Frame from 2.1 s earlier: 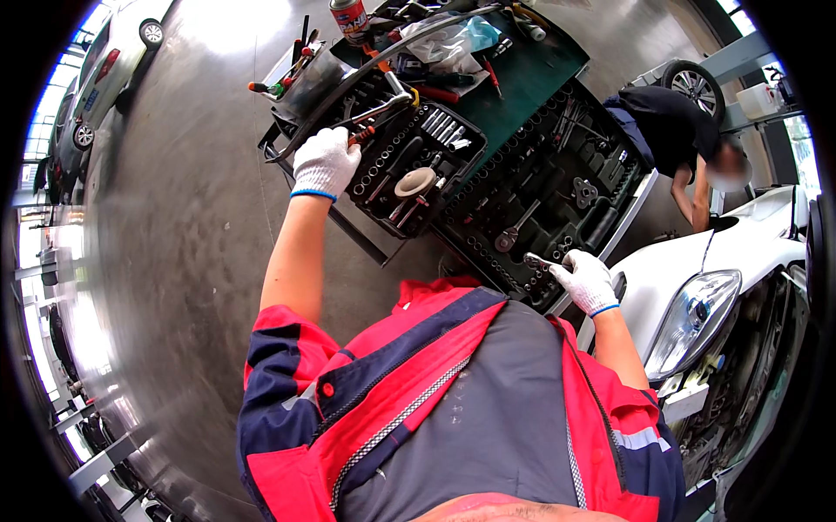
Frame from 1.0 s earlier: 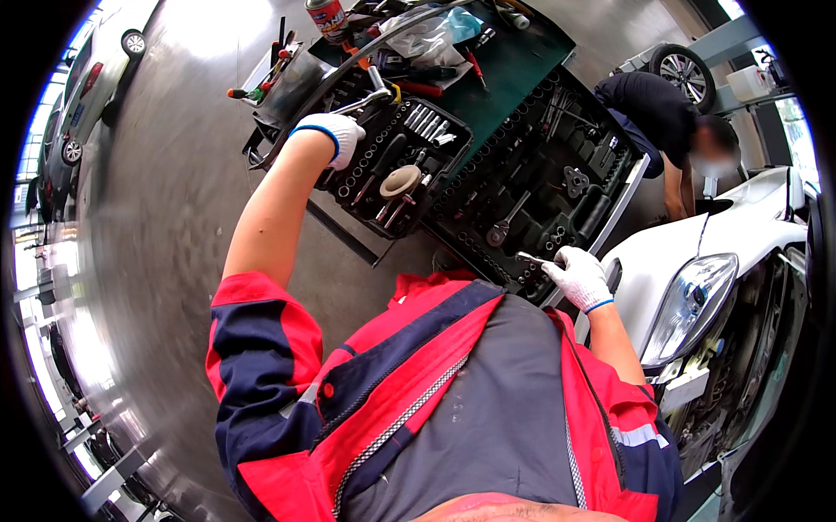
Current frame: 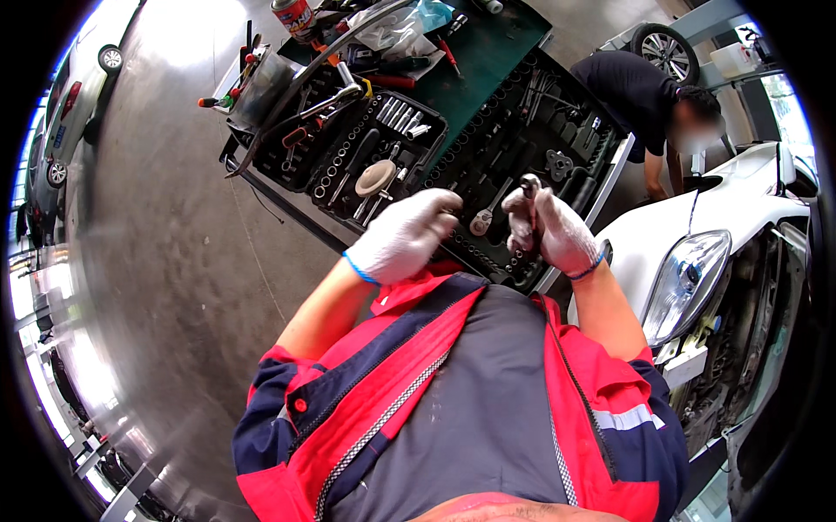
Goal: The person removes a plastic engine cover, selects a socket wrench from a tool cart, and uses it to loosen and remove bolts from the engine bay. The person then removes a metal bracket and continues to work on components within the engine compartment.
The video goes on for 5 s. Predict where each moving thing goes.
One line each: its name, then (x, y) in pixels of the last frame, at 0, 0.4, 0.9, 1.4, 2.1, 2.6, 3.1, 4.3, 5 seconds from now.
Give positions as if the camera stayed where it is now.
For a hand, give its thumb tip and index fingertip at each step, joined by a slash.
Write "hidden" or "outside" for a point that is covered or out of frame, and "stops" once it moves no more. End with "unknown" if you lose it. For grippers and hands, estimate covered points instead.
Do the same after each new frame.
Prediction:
chrome ratchet wrench with extension: (532, 198) (505, 237) (507, 243) (501, 239) (528, 223) (489, 181) (492, 182) (523, 208) (521, 211)
deep chrome socket: (418, 130) (418, 130) (418, 130) (418, 130) (427, 131) (488, 196) (497, 206) (425, 123) (425, 119)
left hand: (441, 218)/(453, 200) (489, 250)/(490, 241) (499, 252)/(493, 252) (499, 254)/(480, 243) (421, 137)/(415, 131) (455, 213)/(468, 191) (474, 221)/(480, 199) (424, 139)/(412, 141) (419, 135)/(403, 137)
right hand: (540, 195)/(508, 214) (506, 225)/(495, 241) (514, 227)/(505, 248) (499, 237)/(495, 250) (550, 231)/(540, 231) (493, 222)/(487, 209) (496, 223)/(493, 208) (522, 230)/(520, 223) (521, 234)/(519, 228)

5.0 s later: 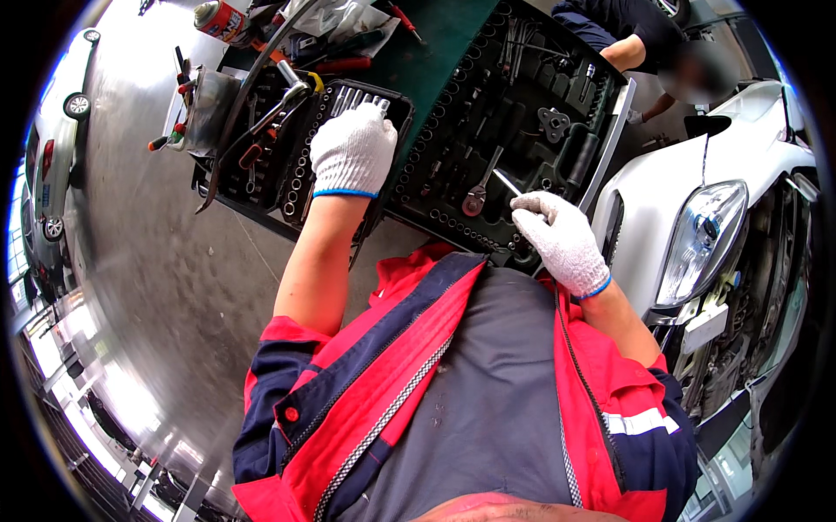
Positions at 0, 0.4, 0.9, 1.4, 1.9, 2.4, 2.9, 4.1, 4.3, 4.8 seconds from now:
chrome ratchet wrench with extension: (515, 189) (509, 188) (509, 187) (514, 188) (532, 189) (583, 230) hidden (645, 409) (652, 413) (659, 433)
tool cart drawer with socket set: (512, 134) (512, 134) (512, 134) (512, 134) (512, 134) (514, 138) (531, 129) (600, 163) stops
chrome socket: hidden hidden hidden hidden (354, 104) (348, 168) (530, 248) (647, 405) (655, 408) hidden
left hand: (385, 120)/(368, 126) (394, 117)/(376, 124) (346, 130)/(342, 115) (352, 120)/(351, 110) (351, 116)/(356, 113) (320, 182)/(329, 177) (512, 251)/(536, 237) (645, 403)/(634, 398) (652, 406)/(643, 401) (660, 430)/(662, 425)
right hand: (518, 217)/(514, 207) (514, 217)/(510, 207) (515, 214)/(512, 206) (517, 215)/(514, 206) (535, 214)/(533, 205) (571, 239)/(575, 235) (539, 223)/(538, 219) (644, 422)/(647, 417) (650, 427)/(653, 422) (657, 442)/(659, 432)

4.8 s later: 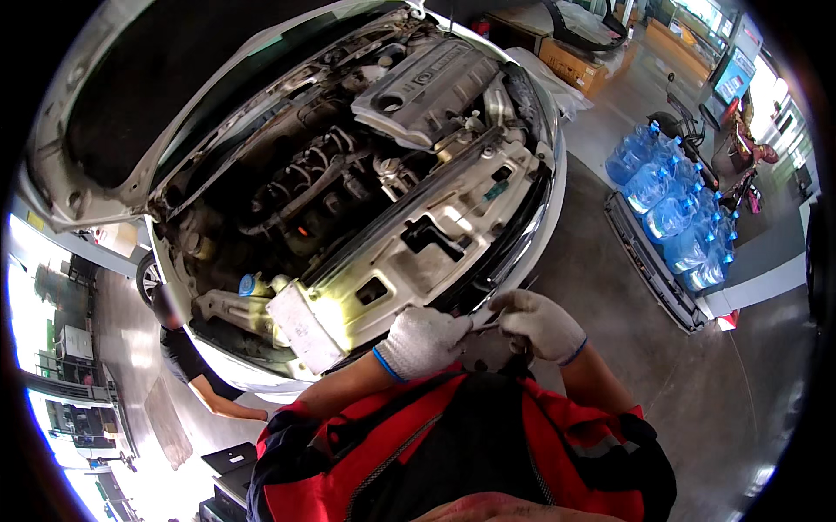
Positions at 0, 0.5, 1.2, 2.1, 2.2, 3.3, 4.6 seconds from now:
chrome ratchet wrench with extension: (486, 326) (533, 219) (568, 110) hidden hidden hidden (403, 23)
left hand: (474, 339)/(465, 334) (691, 180)/(683, 162) (550, 120)/(538, 103) (436, 157)/(434, 159) stops
right hand: (506, 320)/(492, 311) (640, 188)/(630, 186) (564, 121)/(554, 114) (411, 5)/(415, 10) (410, 6)/(413, 11) (401, 8)/(404, 12) (400, 4)/(395, 8)

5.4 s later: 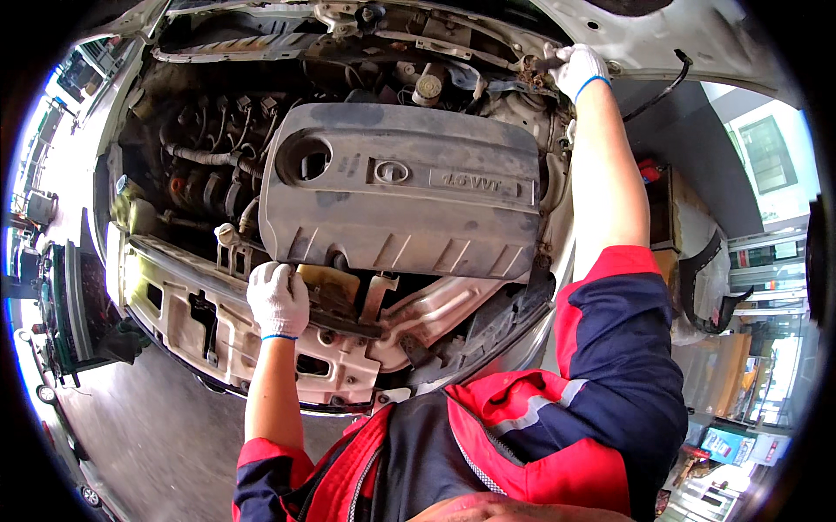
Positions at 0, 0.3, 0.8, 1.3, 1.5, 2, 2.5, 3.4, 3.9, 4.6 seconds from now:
chrome ratchet wrench with extension: (549, 63) (577, 95) (560, 57) (514, 81) (508, 78) (542, 85) (573, 94) (545, 72) stops
left hand: (293, 274)/(289, 270) (294, 273)/(288, 271) (295, 274)/(290, 271) (290, 272)/(286, 272) (332, 245)/(327, 224) (561, 69)/(544, 46) (546, 60)/(545, 48) (538, 58)/(540, 48) (548, 64)/(536, 53) (554, 69)/(535, 51)
right hand: (565, 51)/(565, 52) (573, 68)/(570, 69) (584, 48)/(579, 42) (557, 52)/(547, 53) (533, 49)/(527, 52) (501, 63)/(496, 59) (580, 111)/(575, 116) (536, 76)/(536, 77) stops

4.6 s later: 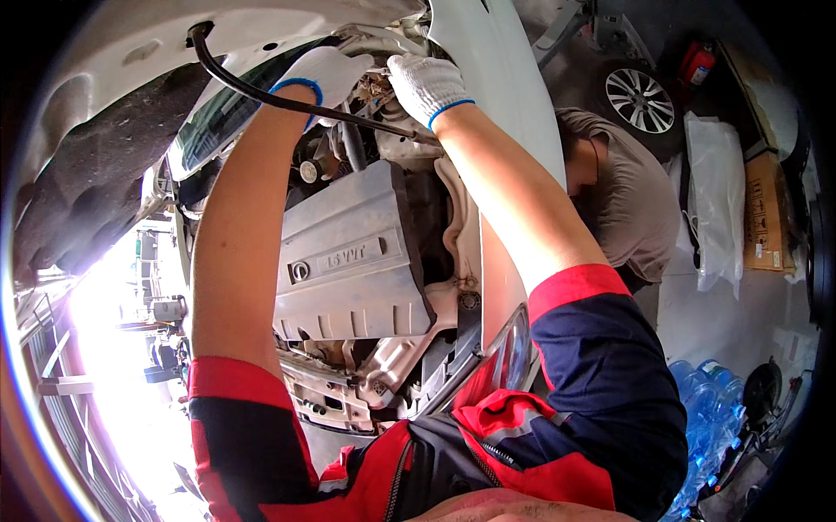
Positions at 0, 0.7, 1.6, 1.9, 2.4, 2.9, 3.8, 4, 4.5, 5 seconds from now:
chrome ratchet wrench with extension: (380, 70) (380, 70) (356, 116) stops
gray plastic engine cover: (346, 258) (346, 258) (337, 266) (322, 319) (609, 490) outside (582, 484) (584, 483) (588, 497) hidden
left hand: (370, 70)/(348, 68) (376, 66)/(350, 63) (332, 366)/(321, 352) (356, 411)/(352, 401) (438, 446)/(442, 432) (423, 408)/(428, 395) (429, 501)/(423, 489) (428, 501)/(422, 489) (426, 486)/(419, 475) (415, 417)/(404, 404)
right hand: (391, 74)/(400, 71) (394, 74)/(402, 70) (390, 235)/(391, 236) (379, 309)/(374, 306) outside outside (576, 504)/(576, 501) (568, 513)/(568, 510) (542, 495)/(545, 491) (577, 469)/(584, 463)

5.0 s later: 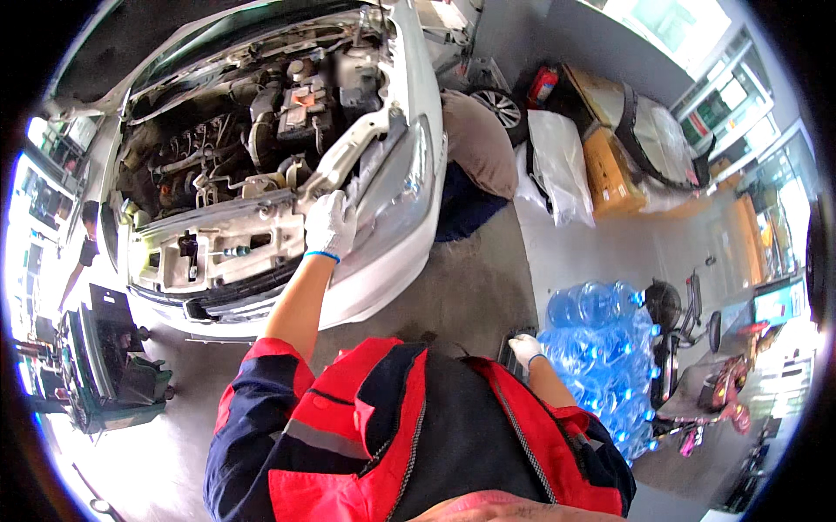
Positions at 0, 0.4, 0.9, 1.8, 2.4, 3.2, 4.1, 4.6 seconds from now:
left hand: (353, 208)/(343, 198) (334, 223)/(321, 205) (324, 161)/(320, 161) (357, 24)/(348, 29) (357, 20)/(347, 21) (344, 26)/(338, 27) (336, 24)/(332, 26) (343, 25)/(339, 25)
right hand: (509, 340)/(513, 341) (481, 198)/(485, 197) (377, 38)/(375, 31) (364, 29)/(363, 34) stops

